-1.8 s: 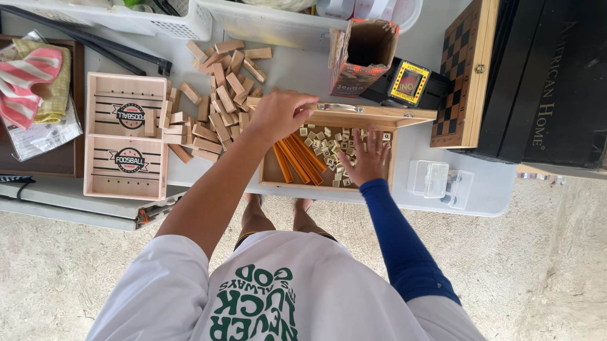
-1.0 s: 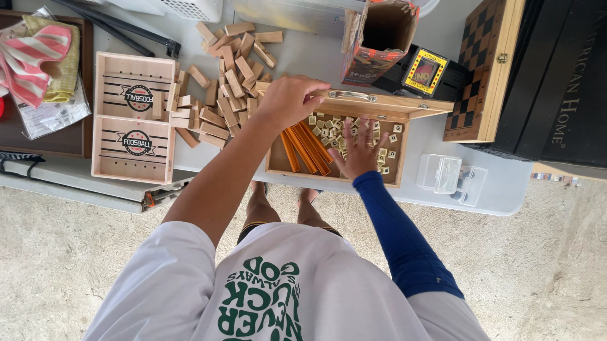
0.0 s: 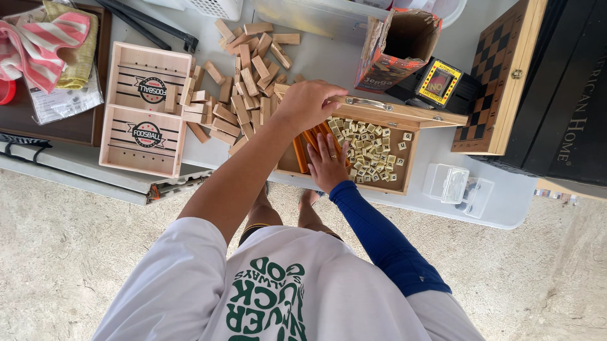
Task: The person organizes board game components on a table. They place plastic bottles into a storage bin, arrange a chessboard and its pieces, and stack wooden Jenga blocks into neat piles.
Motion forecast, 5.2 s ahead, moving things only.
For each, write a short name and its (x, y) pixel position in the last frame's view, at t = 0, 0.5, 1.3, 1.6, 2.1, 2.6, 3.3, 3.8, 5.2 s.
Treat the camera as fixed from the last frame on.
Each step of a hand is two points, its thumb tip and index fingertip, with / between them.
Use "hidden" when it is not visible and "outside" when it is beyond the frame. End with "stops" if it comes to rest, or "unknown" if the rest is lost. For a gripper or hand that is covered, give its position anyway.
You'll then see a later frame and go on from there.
wooden word game box: (347, 144) (346, 144) (344, 144) (344, 143) (345, 143) (344, 143) (345, 145) (345, 150) (346, 157)
left hand: (338, 105)/(345, 93) (338, 106)/(344, 93) (337, 106)/(344, 93) (336, 106)/(343, 94) (338, 106)/(345, 94) (337, 105)/(344, 93) (338, 107)/(345, 94) (335, 113)/(342, 103) (288, 186)/(299, 172)
right hand: (309, 165)/(311, 145) (312, 159)/(307, 142) (305, 156)/(307, 133) (312, 154)/(318, 138) (330, 151)/(330, 144) (318, 160)/(323, 147) (344, 160)/(346, 151) (343, 168)/(362, 141) (386, 206)/(403, 204)

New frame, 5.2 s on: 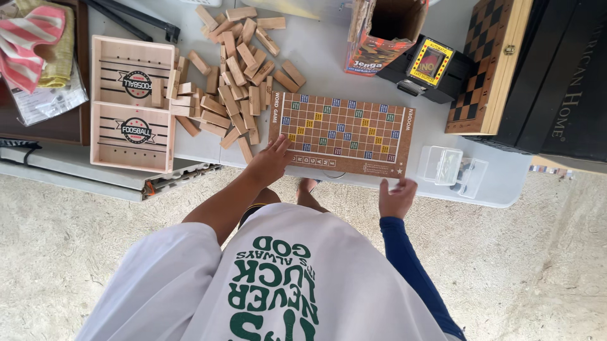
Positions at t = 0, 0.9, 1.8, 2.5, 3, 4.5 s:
wooden word game box: (340, 134) (340, 134) (339, 135) (339, 135) (330, 138) (297, 100)
left hand: (283, 168)/(292, 153) (284, 160)/(289, 150) (282, 167)/(286, 166) (288, 159)/(290, 169) (266, 152)/(266, 151) (270, 113)/(276, 90)
right hand: (384, 182)/(400, 179) (395, 175)/(385, 177) (332, 170)/(347, 137) (331, 170)/(347, 138) (329, 185)/(334, 188) (320, 102)/(326, 98)

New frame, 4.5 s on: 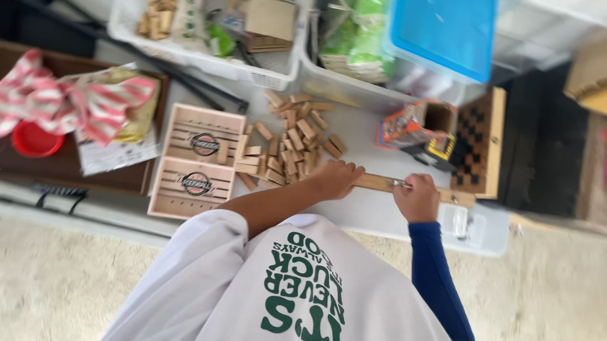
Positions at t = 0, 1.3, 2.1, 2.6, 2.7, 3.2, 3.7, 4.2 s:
wooden word game box: (394, 186) (162, 134) (149, 135) stops
first trio of Jenga blocks: (249, 164) (249, 164) (259, 166) (258, 163) (264, 158) (340, 197) stops
left hand: (352, 189)/(360, 172) (136, 173)/(135, 177) (258, 175)/(263, 146) (262, 174)/(258, 143) (272, 168)/(263, 140) (351, 212)/(324, 186) (331, 217)/(333, 185) (332, 217)/(338, 189)
right hand: (399, 186)/(405, 184) (335, 212)/(344, 208) (302, 190)/(309, 183) (336, 213)/(342, 202) (341, 217)/(347, 206) (343, 218)/(348, 210) (349, 206)/(352, 193) (338, 218)/(346, 189)

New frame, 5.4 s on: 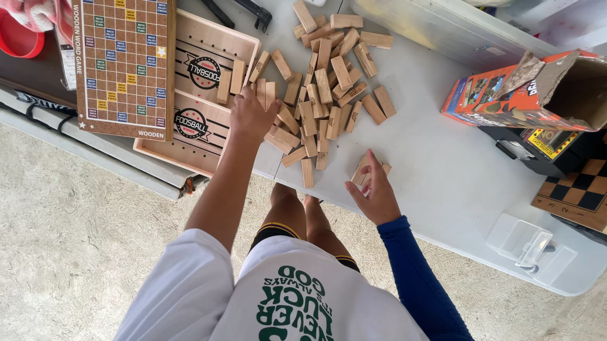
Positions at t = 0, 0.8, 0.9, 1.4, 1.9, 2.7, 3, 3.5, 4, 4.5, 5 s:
second trio of Jenga blocks: (262, 94) (367, 136) (381, 168) (380, 173) stops
left hand: (280, 102)/(249, 92) (354, 155)/(359, 128) (363, 182)/(380, 158) (360, 185)/(386, 160) (357, 186)/(384, 152) (352, 160)/(354, 150) (372, 168)/(360, 144) (358, 185)/(378, 149) (359, 172)/(357, 142) (366, 178)/(368, 148) (259, 125)/(276, 88)
right hand: (347, 185)/(373, 150) (407, 191)/(437, 172) (405, 193)/(436, 173) (378, 192)/(406, 162) (374, 196)/(391, 160) (401, 187)/(402, 166) (389, 186)/(407, 163) (372, 192)/(389, 157) (418, 190)/(420, 166) (394, 189)/(411, 168) (416, 194)/(437, 168)

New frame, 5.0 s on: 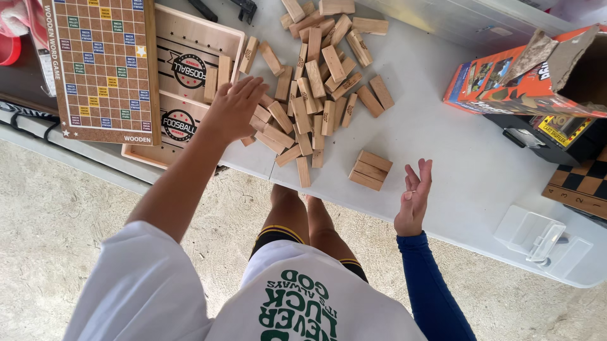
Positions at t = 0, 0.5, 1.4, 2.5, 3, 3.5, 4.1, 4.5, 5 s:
third trio of Jenga blocks: (258, 112) (294, 120) (379, 171) (378, 172) (378, 172) (378, 173) (370, 170) stops
left hand: (248, 125)/(263, 87) (302, 144)/(284, 103) (379, 187)/(352, 160) (345, 189)/(365, 152) (352, 192)/(372, 153) (350, 188)/(372, 154) (314, 130)/(302, 108) (286, 134)/(257, 111) (288, 122)/(268, 103)
right hand: (409, 190)/(431, 162) (413, 173)/(419, 161) (377, 186)/(385, 178) (369, 198)/(390, 155) (364, 196)/(381, 157) (362, 194)/(379, 158) (358, 189)/(395, 146) (352, 178)/(378, 143) (358, 172)/(384, 139)

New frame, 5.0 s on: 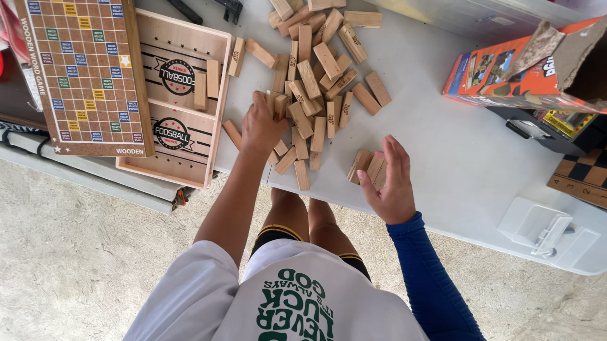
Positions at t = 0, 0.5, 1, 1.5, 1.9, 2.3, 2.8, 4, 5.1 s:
single wooden Jenga block: (282, 106) (316, 153) (380, 165) stops
single wooden Jenga block: (276, 104) (308, 155) (346, 189) (362, 184) (373, 174) stops
single wooden Jenga block: (269, 102) (298, 153) (334, 179) (334, 176) (324, 166) (362, 192) (370, 192) (370, 186) (370, 187)
left hand: (287, 121)/(265, 102) (326, 164)/(322, 163) (352, 181)/(352, 176) (354, 179)/(355, 174) (336, 171)/(332, 166) (362, 203)/(371, 187) (367, 201)/(374, 182) (360, 197)/(370, 142) (357, 173)/(355, 143)
right hand: (362, 171)/(388, 137) (337, 194)/(346, 173) (385, 179)/(389, 168) (366, 198)/(376, 180) (377, 186)/(382, 177) (366, 210)/(373, 195) (373, 201)/(380, 186) (369, 198)/(407, 153) (399, 192)/(411, 161)

